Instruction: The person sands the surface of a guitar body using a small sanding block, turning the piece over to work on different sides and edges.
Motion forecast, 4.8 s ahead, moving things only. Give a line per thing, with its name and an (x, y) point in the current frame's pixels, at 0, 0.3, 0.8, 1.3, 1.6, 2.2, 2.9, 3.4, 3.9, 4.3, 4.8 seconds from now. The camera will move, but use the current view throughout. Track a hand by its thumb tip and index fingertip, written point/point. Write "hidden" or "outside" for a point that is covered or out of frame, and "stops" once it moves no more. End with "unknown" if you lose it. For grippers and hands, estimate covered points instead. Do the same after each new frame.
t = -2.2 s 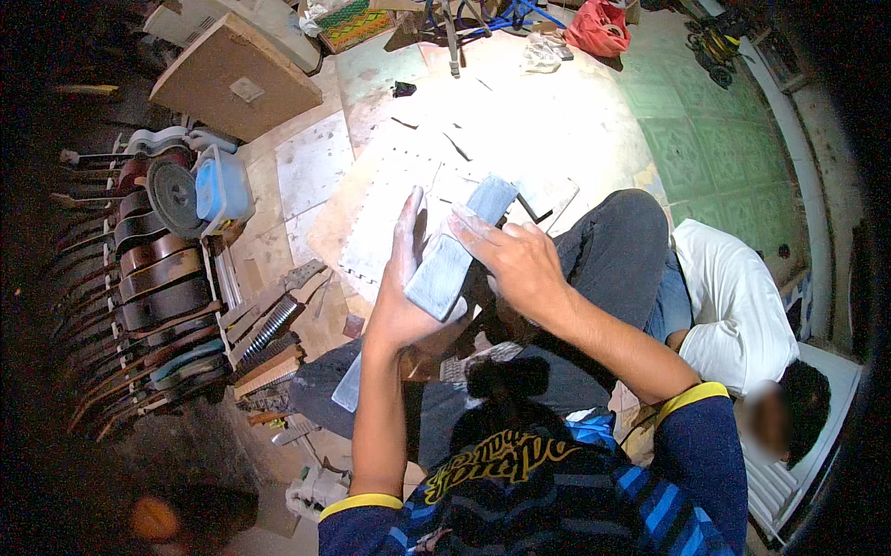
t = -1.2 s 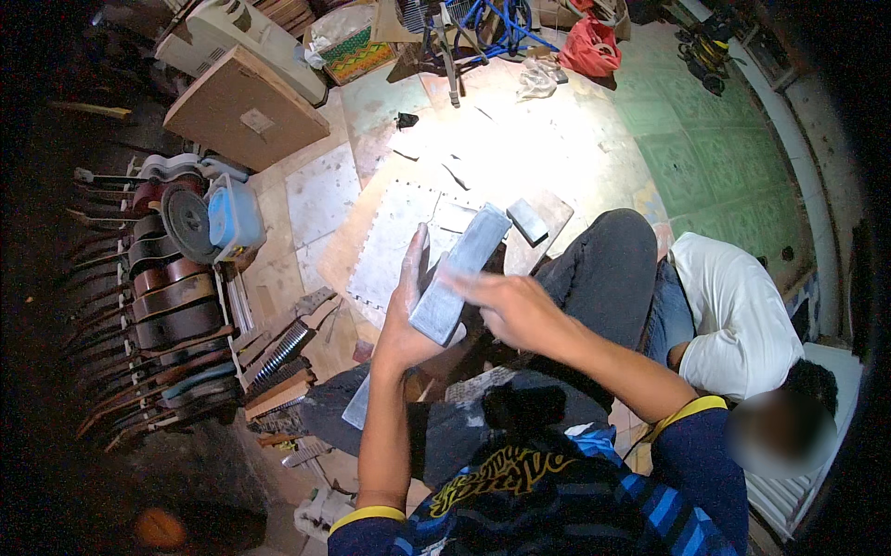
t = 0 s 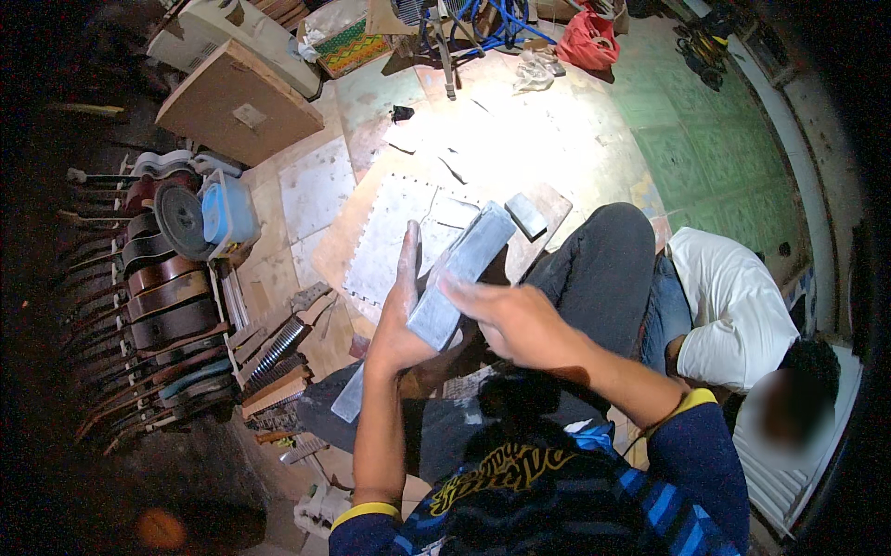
gray electric guitar body: (445, 292) (444, 295) (446, 293) (440, 275) (442, 276) (438, 261) (425, 260) (423, 257) (421, 252) (415, 253) (432, 255)
small piece of sandpaper: (448, 282) (448, 287) (437, 273) (469, 232) (454, 258) (402, 281) (390, 282) (386, 275) (397, 259) (392, 262) hidden
left hand: (468, 314)/(411, 225) (468, 315)/(408, 226) (467, 318)/(407, 226) (455, 305)/(400, 204) (464, 300)/(403, 204) (440, 280)/(400, 206) (430, 269)/(390, 218) (429, 260)/(394, 218) (419, 277)/(376, 221) (407, 289)/(380, 226) (436, 273)/(396, 199)
right hand: (488, 312)/(442, 275) (487, 315)/(443, 278) (476, 303)/(440, 269) (509, 271)/(462, 238) (487, 301)/(444, 263) (450, 308)/(402, 268) (441, 303)/(399, 269) (436, 302)/(388, 271) (437, 285)/(395, 247) (434, 282)/(389, 256) (483, 203)/(449, 186)

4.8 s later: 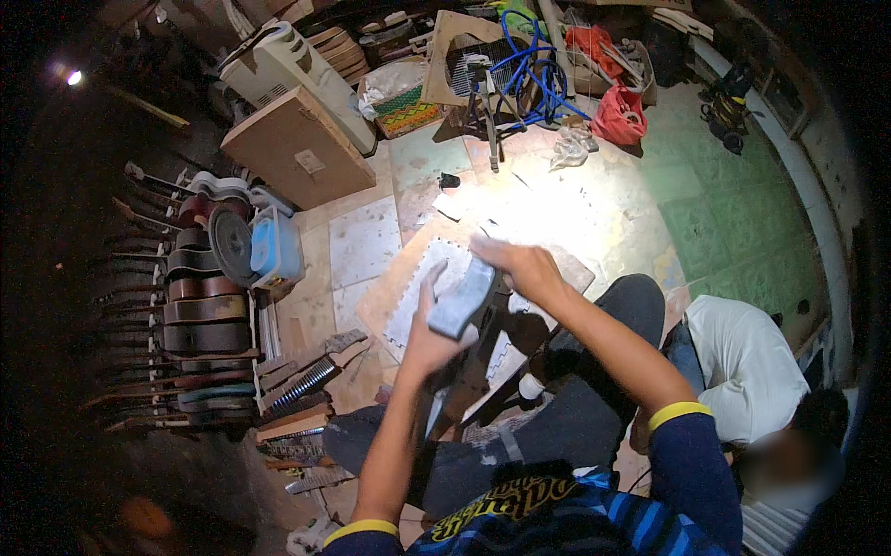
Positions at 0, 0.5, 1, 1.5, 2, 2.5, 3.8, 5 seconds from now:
gray electric guitar body: (466, 313) (458, 316) (444, 312) (434, 326) (460, 311) (438, 309) (427, 345) (466, 314)
small piece of sandpaper: hidden hidden hidden (536, 295) hidden hidden hidden (465, 315)
left hand: (469, 329)/(441, 262) (465, 319)/(437, 252) (364, 322)/(341, 314) (341, 336)/(354, 350) (426, 298)/(407, 331) (426, 289)/(403, 317) (398, 361)/(384, 353) (451, 326)/(437, 329)
right hand: (514, 273)/(486, 255) (500, 300)/(470, 270) (520, 273)/(496, 241) (534, 279)/(511, 238) (511, 308)/(480, 279) (522, 299)/(487, 270) (471, 349)/(445, 305) (510, 346)/(470, 305)

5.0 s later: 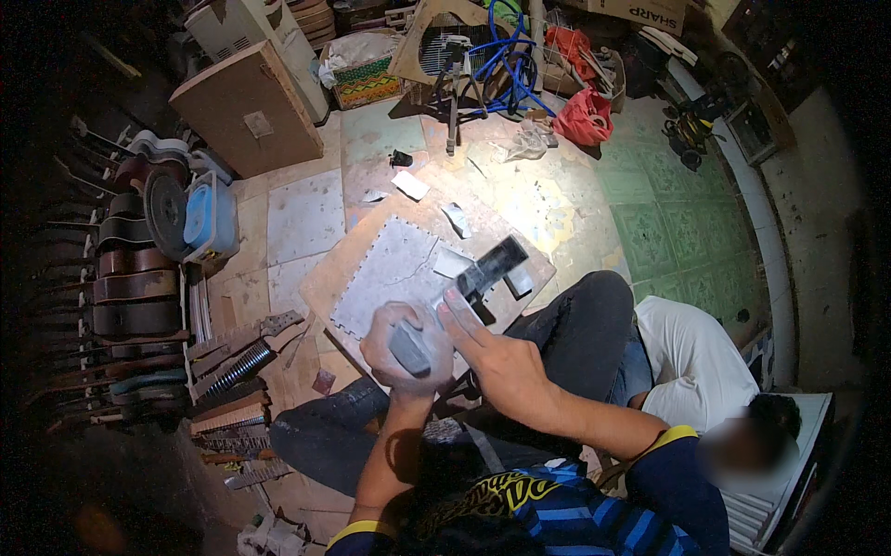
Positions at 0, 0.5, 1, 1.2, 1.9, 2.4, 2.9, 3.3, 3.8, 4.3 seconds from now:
small piece of sandpaper: (443, 304) (458, 264) (458, 273) (458, 277) (459, 290) (461, 300) (463, 310) (464, 319) (513, 315) (498, 334)
left hand: (436, 318)/(418, 320) (435, 315)/(425, 322) (457, 329)/(434, 328) (466, 328)/(445, 326) (442, 311)/(423, 308) (439, 315)/(425, 314) (435, 310)/(418, 307) (430, 317)/(412, 311) (437, 347)/(412, 341) (443, 385)/(418, 386)
right hand: (489, 340)/(450, 294) (486, 333)/(457, 279) (492, 306)/(474, 251) (498, 328)/(477, 273) (490, 336)/(457, 288) (484, 329)/(450, 279) (485, 331)/(448, 283) (485, 340)/(448, 295) (528, 355)/(531, 289) (504, 346)/(493, 332)

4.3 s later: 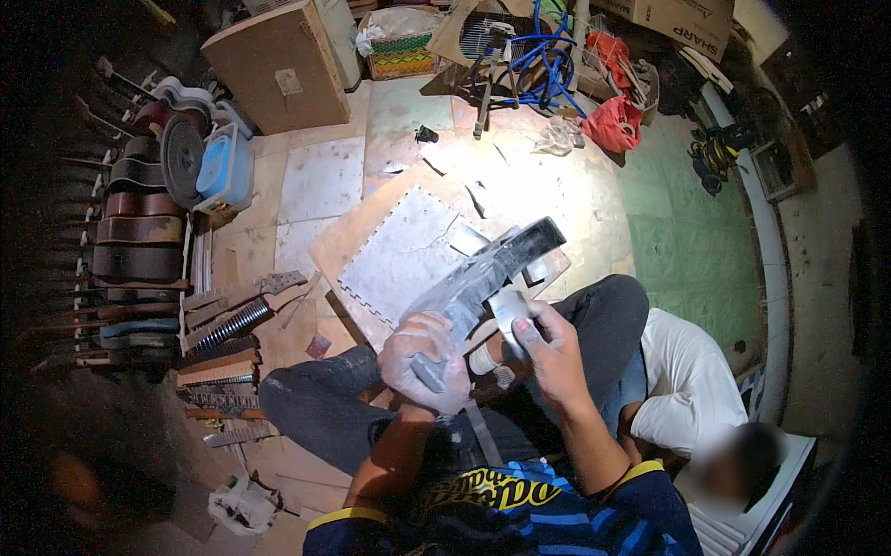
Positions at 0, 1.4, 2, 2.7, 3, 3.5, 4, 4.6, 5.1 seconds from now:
gray electric guitar body: (466, 289) (444, 269) (440, 268) (440, 268) (435, 267) (442, 270) stops
small piece of sandpaper: (511, 314) (484, 306) (484, 297) (486, 307) (477, 293) (480, 287) (476, 285) (478, 296) (478, 303)
left hand: (456, 355)/(428, 354) (464, 351)/(444, 370) (464, 355)/(449, 361) (459, 354)/(437, 354) (461, 361)/(438, 359) (465, 352)/(451, 353) (455, 358)/(448, 350) (475, 361)/(443, 349) (467, 342)/(439, 344)
right hand: (515, 327)/(505, 312) (480, 309)/(493, 304) (478, 297)/(494, 296) (484, 306)/(499, 307) (473, 295)/(491, 295) (478, 292)/(494, 292) (471, 291)/(486, 293) (476, 295)/(492, 300) (474, 304)/(490, 305)

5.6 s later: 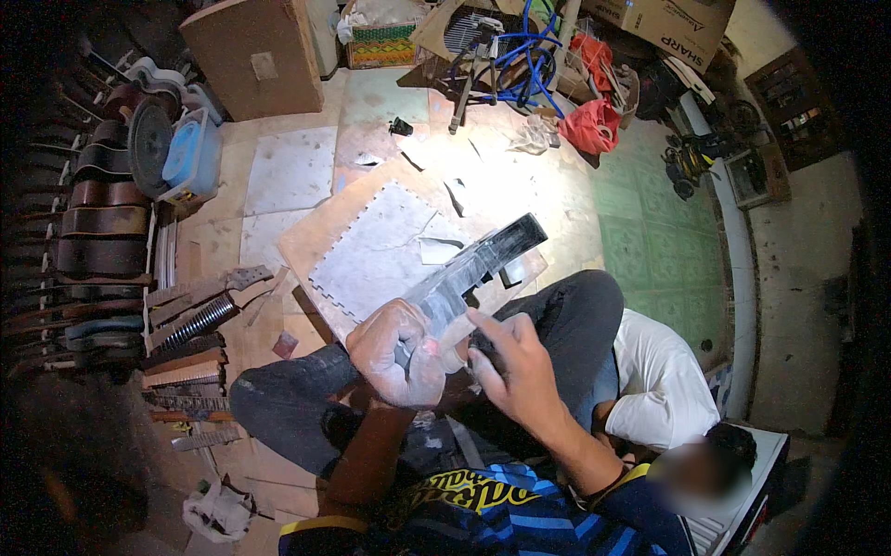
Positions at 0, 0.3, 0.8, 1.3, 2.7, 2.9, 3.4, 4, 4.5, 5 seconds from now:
gray electric guitar body: (452, 285) (461, 289) (462, 289) (457, 284) (459, 287) (461, 290) (472, 294) stops
small piece of sandpaper: (468, 347) (458, 344) (487, 326) (457, 300) (455, 284) (460, 285) (460, 359) (485, 366) (448, 301) (478, 260)
left hand: (433, 332)/(416, 347) (447, 341)/(424, 353) (435, 334)/(415, 346) (435, 330)/(410, 342) (454, 352)/(428, 366) (452, 351)/(427, 362) (439, 350)/(422, 359) (428, 356)/(411, 359) (448, 370)/(416, 361) (460, 365)/(426, 358)
right hand: (475, 359)/(473, 318) (477, 345)/(458, 290) (475, 316)/(484, 309) (456, 304)/(466, 297) (456, 293)/(471, 292) (459, 287)/(476, 290) (463, 364)/(448, 311) (484, 354)/(480, 349) (447, 302)/(460, 298) (473, 260)/(484, 265)

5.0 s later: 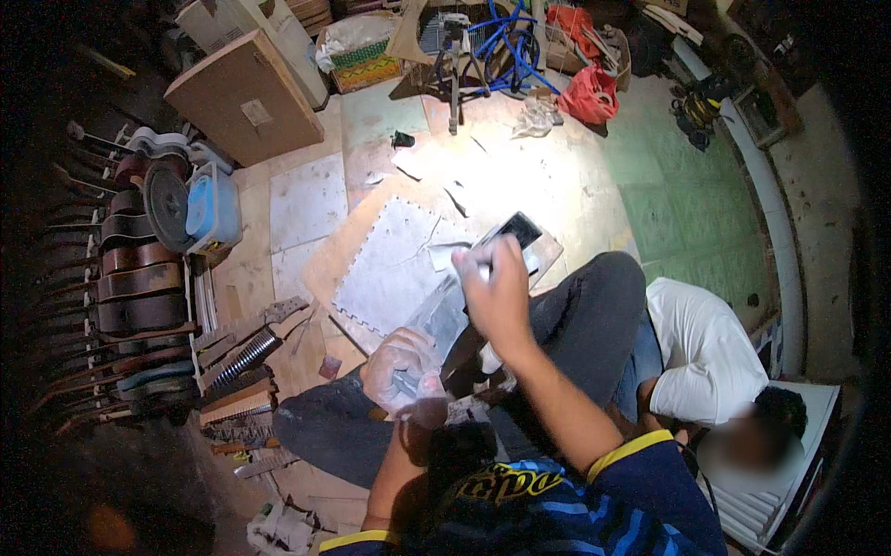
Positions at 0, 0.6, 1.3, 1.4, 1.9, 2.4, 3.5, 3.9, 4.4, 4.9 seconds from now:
gray electric guitar body: (451, 299) (444, 300) (452, 314) (450, 314) (447, 318) (441, 321) (418, 263) (409, 260) (413, 278) (438, 270)
small piece of sandpaper: (464, 260) (472, 297) (474, 345) (479, 338) (482, 315) (497, 307) (511, 342) (479, 339) hidden hidden
left hand: (440, 370)/(415, 366) (465, 392)/(436, 383) (470, 440)/(484, 417) (490, 412)/(485, 416) (510, 422)/(496, 410) (512, 419)/(497, 410) (377, 253)/(363, 248) (359, 253)/(344, 244) (293, 240)/(306, 256) (411, 262)/(388, 210)
right hand: (457, 262)/(471, 263) (460, 281)/(476, 289) (476, 339)/(500, 333) (477, 329)/(501, 324) (483, 311)/(505, 311) (490, 287)/(503, 294) (503, 299)/(501, 297) (471, 332)/(469, 322) (481, 231)/(467, 197) (483, 261)/(455, 219)

